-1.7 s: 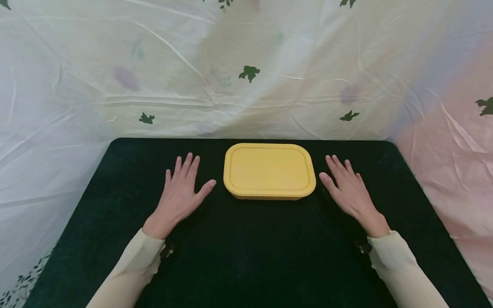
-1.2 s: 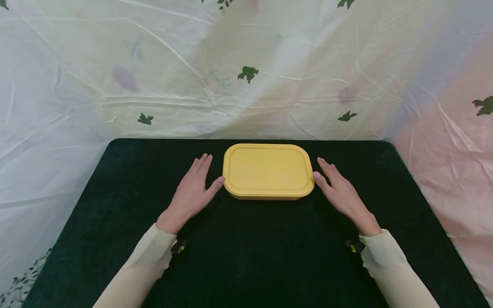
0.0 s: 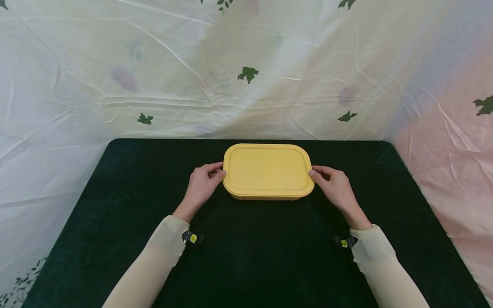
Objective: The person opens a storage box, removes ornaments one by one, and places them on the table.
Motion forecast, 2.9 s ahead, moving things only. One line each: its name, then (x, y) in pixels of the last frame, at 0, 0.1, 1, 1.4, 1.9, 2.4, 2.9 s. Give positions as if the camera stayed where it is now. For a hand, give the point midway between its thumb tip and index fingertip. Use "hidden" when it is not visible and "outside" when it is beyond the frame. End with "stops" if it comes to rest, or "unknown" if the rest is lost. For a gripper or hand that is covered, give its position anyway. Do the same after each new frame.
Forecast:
yellow box lid: (269, 169) (269, 169) (264, 164) (258, 167) (243, 170) (227, 171) (208, 176)
left hand: (225, 167) (225, 167) (218, 162) (210, 168) (194, 171) (178, 171) (160, 176)
right hand: (312, 168) (311, 168) (309, 166) (306, 170) (293, 174) (276, 177) (258, 183)

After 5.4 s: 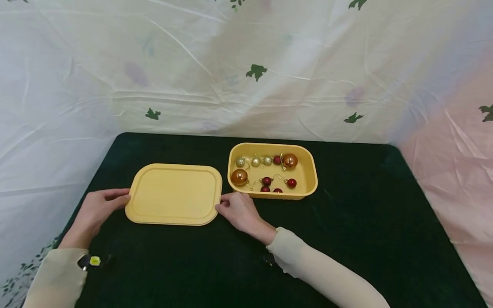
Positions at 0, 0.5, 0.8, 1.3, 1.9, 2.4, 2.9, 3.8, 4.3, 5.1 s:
large copper ball ornament: (239, 177) (239, 177) (239, 177) (239, 177) (239, 177) (239, 177) (239, 177) (239, 177) (240, 177) (252, 171)
left hand: (132, 193) (134, 197) (130, 193) (159, 174) (211, 170) (230, 171) unknown
right hand: (216, 205) (216, 208) (219, 205) (225, 208) (246, 189) (248, 173) (240, 169) (238, 174) (239, 173) (253, 169)

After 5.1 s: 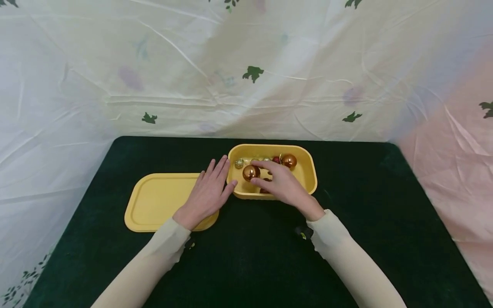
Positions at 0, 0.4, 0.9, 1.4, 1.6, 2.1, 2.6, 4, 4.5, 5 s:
large copper ball ornament: (251, 174) (263, 169) (288, 167) (313, 174) (324, 179) (331, 188) (329, 191) stops
right hand: (252, 171) (264, 168) (290, 165) (316, 172) (326, 176) (334, 185) (329, 189) (332, 181) (313, 174) (282, 173)

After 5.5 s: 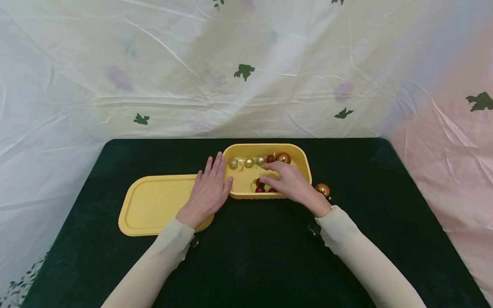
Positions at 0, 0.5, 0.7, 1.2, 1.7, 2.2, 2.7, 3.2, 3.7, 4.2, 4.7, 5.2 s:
small red ball ornament: (260, 182) (260, 182) (260, 181) (260, 181) (262, 174) (275, 171) (296, 169) (314, 175) (331, 181) (340, 186) (339, 192) (337, 193)
right hand: (262, 173) (257, 176) (257, 177) (257, 179) (260, 173) (275, 170) (296, 168) (315, 173) (332, 180) (342, 184) (339, 189) (337, 191)

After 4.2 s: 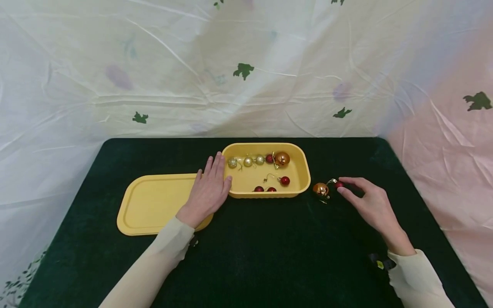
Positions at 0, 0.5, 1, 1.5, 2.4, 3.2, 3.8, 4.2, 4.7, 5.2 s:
right hand: (340, 184) (338, 188) (336, 191) (336, 190) (319, 179) (282, 177) (262, 174) (257, 178) (255, 184) (256, 187)

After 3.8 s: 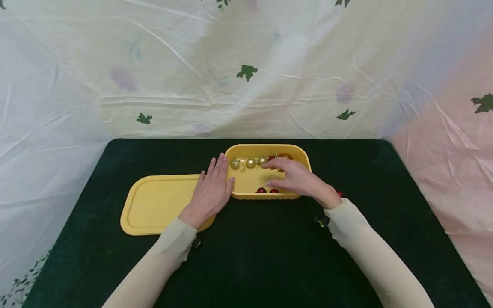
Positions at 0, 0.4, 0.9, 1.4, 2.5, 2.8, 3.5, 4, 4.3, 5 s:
small red ball ornament: (261, 191) (261, 191) (261, 191) (261, 190) (264, 178) (270, 173) (293, 172) (318, 175) (329, 177) (350, 183)
right hand: (265, 175) (260, 179) (258, 185) (259, 188) (263, 178) (269, 173) (293, 171) (318, 174) (329, 175) (350, 182)

